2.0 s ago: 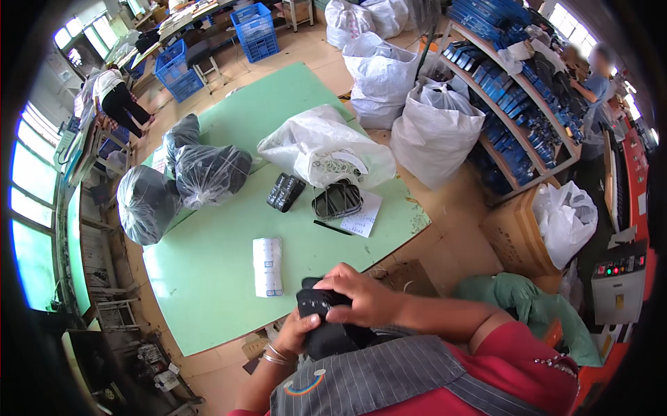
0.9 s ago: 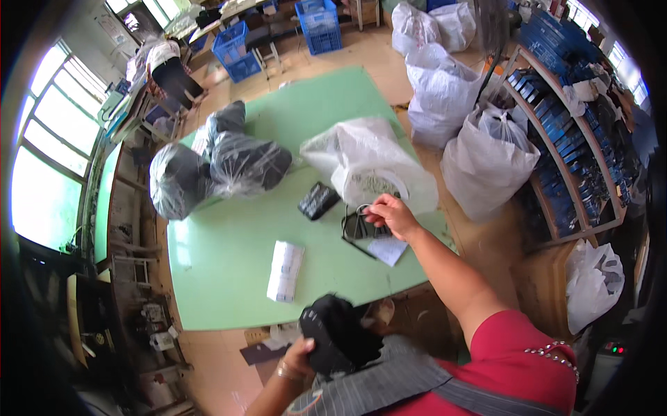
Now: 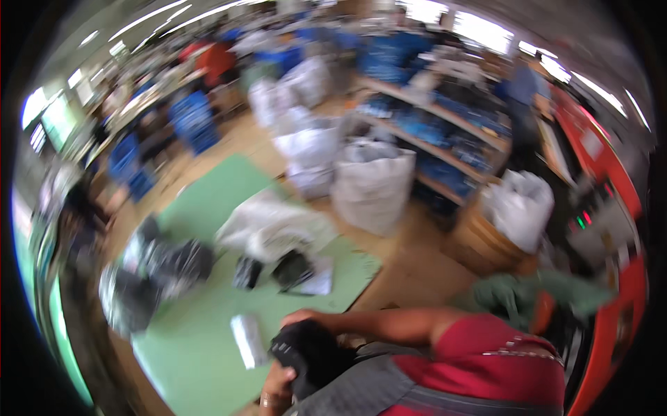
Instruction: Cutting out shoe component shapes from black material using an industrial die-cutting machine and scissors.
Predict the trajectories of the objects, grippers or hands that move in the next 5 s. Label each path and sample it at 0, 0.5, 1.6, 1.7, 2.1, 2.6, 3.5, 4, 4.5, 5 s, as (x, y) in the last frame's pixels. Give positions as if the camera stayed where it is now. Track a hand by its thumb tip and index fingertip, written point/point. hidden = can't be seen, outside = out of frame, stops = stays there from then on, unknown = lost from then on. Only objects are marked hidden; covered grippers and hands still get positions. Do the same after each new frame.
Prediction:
stack of black cut pieces: (308, 356) (334, 317) hidden hidden hidden hidden hidden hidden hidden hidden
black material sheet with cut-out scrap edge: hidden (520, 406) (520, 406) (520, 406) (520, 406) (520, 406) (520, 406) outside outside outside
left hand: (292, 372)/(299, 344) (351, 306)/(356, 289) (281, 301)/(276, 290) (279, 296)/(274, 287) (299, 265)/(292, 259) (369, 238)/(357, 235) (575, 367)/(576, 367) (563, 393)/(568, 383) (558, 391)/(559, 386) (550, 395)/(551, 390)
right hand: (297, 344)/(283, 335) (356, 286)/(358, 296) (377, 309)/(376, 318) (387, 329)/(391, 331) (437, 363)/(438, 359) outside outside unknown

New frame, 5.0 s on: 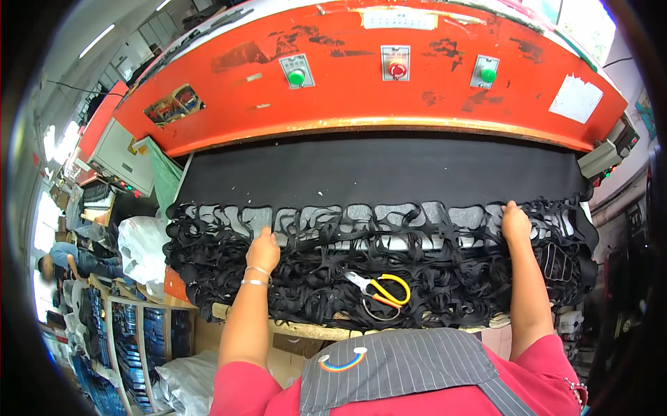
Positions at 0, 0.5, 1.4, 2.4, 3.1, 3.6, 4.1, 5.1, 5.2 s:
metal cutting die: (560, 264) (560, 264) (540, 249) (337, 314) (249, 271) (245, 261) (236, 271) (214, 294) (217, 294)
black material sheet with cut-out scrap edge: (380, 224) (377, 231) (369, 213) stops
white shoe-part template: hidden hidden hidden hidden hidden hidden (277, 83) (231, 246) (228, 248)
left hand: (274, 235)/(269, 235) (267, 261)/(262, 262) (339, 273)/(331, 244) (347, 347)/(344, 276) (222, 294)/(223, 281) (178, 263)/(173, 248) (263, 276)/(239, 232) (181, 287)/(204, 264) (185, 282)/(208, 260)
right hand: (504, 207)/(510, 212) (501, 231)/(507, 236) (525, 252)/(542, 249) (341, 335)/(335, 310) (274, 11)/outside (297, 23)/(309, 6) (333, 76)/(316, 106) (256, 253)/(264, 263) (252, 258)/(262, 268)

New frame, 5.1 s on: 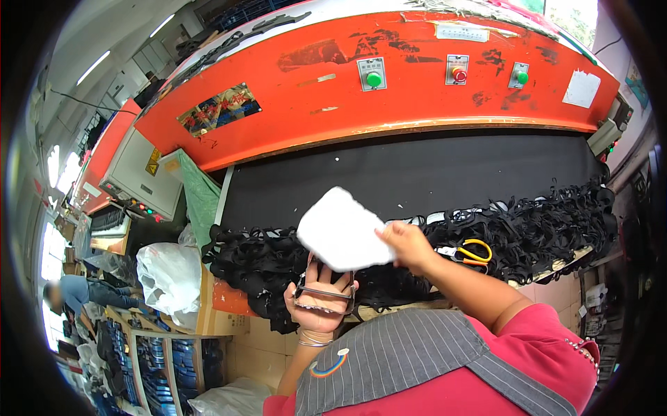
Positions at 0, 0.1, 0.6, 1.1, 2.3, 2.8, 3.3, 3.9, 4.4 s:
metal cutting die: (325, 288) (330, 287) (341, 254) (314, 255) (226, 206) (218, 208) hidden hidden hidden
white shoe-part template: (342, 231) (340, 233) (413, 14) hidden hidden hidden hidden hidden hidden
sliding press table with wooden edge: (401, 308) (401, 308) (401, 308) (401, 308) (401, 308) (401, 308) (401, 308) (401, 308) (379, 268)
left hand: (289, 285)/(316, 254) (293, 278)/(321, 247) (368, 275)/(351, 241) (236, 223)/(234, 214) (223, 231)/(222, 224) (259, 210)/(258, 204) (467, 175)/(453, 178) (425, 176)/(416, 184) (326, 250)/(323, 256)
right hand: (374, 231)/(380, 242) (373, 236)/(379, 247) (439, 28)/(431, 34) (320, 287)/(321, 263) (240, 225)/(242, 209) (357, 182)/(357, 154) (607, 106)/(609, 108) (606, 110)/(604, 111) (496, 71)/(505, 57)

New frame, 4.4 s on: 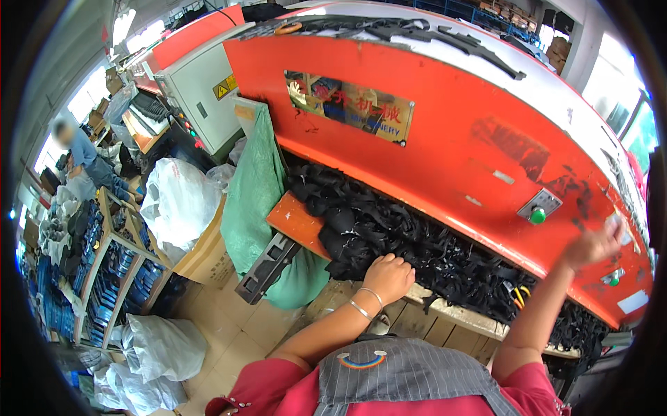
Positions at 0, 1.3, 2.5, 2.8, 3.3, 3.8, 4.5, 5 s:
metal cutting die: hidden (304, 184) (340, 198) (333, 199) (331, 204) stops
sliding press table with wooden edge: (443, 309) (236, 261) (236, 261) (236, 261) (236, 261) (236, 261) (236, 261) (408, 346)
left hand: (413, 272)/(403, 275) (273, 187)/(269, 172) (307, 227)/(317, 214) (308, 227)/(315, 214) (308, 227)/(315, 216) (439, 285)/(445, 275) (388, 318)/(373, 319) (358, 335)/(351, 335)
right hand: (611, 224)/(618, 218) (280, 196)/(300, 200) (355, 233)/(360, 211) (332, 229)/(352, 212) (330, 232)/(348, 213) (566, 306)/(582, 291) (573, 348)/(587, 340) (374, 367)/(380, 355)

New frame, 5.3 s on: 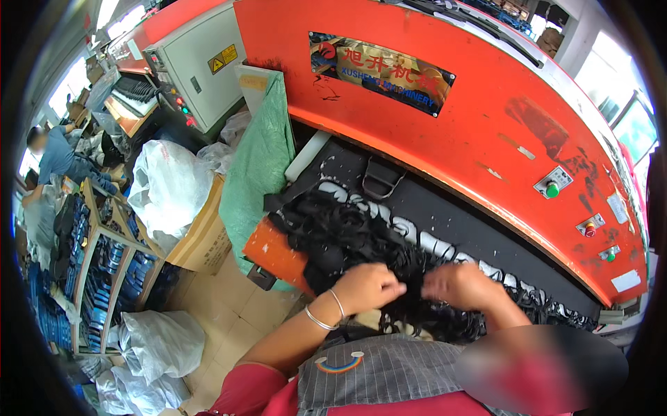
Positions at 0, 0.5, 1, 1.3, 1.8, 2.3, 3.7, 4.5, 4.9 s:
metal cutting die: (382, 178) (382, 175) (406, 184) (401, 195) (403, 201) hidden hidden (411, 190) (431, 206)
sliding press table with wooden edge: (386, 324) (386, 324) (386, 324) (386, 324) (386, 324) (386, 324) (430, 349) (383, 307) (383, 307)
left hand: (400, 290)/(391, 290) (386, 175)/(374, 179) (369, 208)/(375, 200) (368, 209)/(376, 201) (371, 212)/(380, 204) (390, 248)/(390, 234) (408, 318)/(394, 320) (397, 211)/(393, 196) (406, 215)/(410, 205)
right hand: (427, 296)/(433, 287) (358, 170)/(356, 165) (417, 189)/(423, 186) (399, 222)/(417, 194) (396, 227)/(412, 214) (470, 311)/(494, 282) (429, 356)/(442, 340) (419, 182)/(421, 176) (427, 222)/(447, 200)

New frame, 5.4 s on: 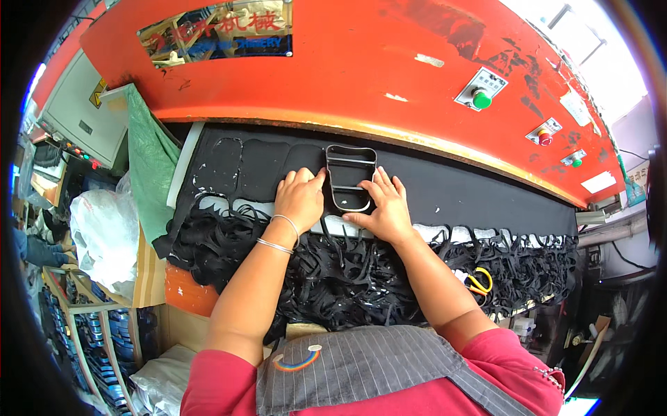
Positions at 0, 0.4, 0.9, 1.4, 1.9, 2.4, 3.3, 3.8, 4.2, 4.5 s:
metal cutting die: (351, 179) (373, 214) (373, 214) (373, 214) (373, 214) (371, 154) (402, 159) (426, 172) hidden hidden
sliding press table with wooden edge: (318, 330) (318, 330) (318, 330) (416, 306) (403, 310) stops
left hand: (318, 192)/(324, 172) (356, 218)/(355, 203) (529, 214)/(506, 223) (406, 312)/(392, 317) (410, 270)/(398, 265) (379, 172)/(355, 147) (370, 190)/(377, 179) (374, 197)/(380, 180) (569, 180)/(565, 179) (541, 204)/(526, 216)
right hand: (346, 221)/(362, 185) (511, 241)/(527, 201) (615, 221)/(617, 222) (433, 331)/(443, 316) (447, 291)/(450, 274) (350, 146)/(339, 139) (404, 198)/(412, 172) (441, 202)/(453, 157) (634, 202)/(633, 187) (615, 193)/(621, 191)

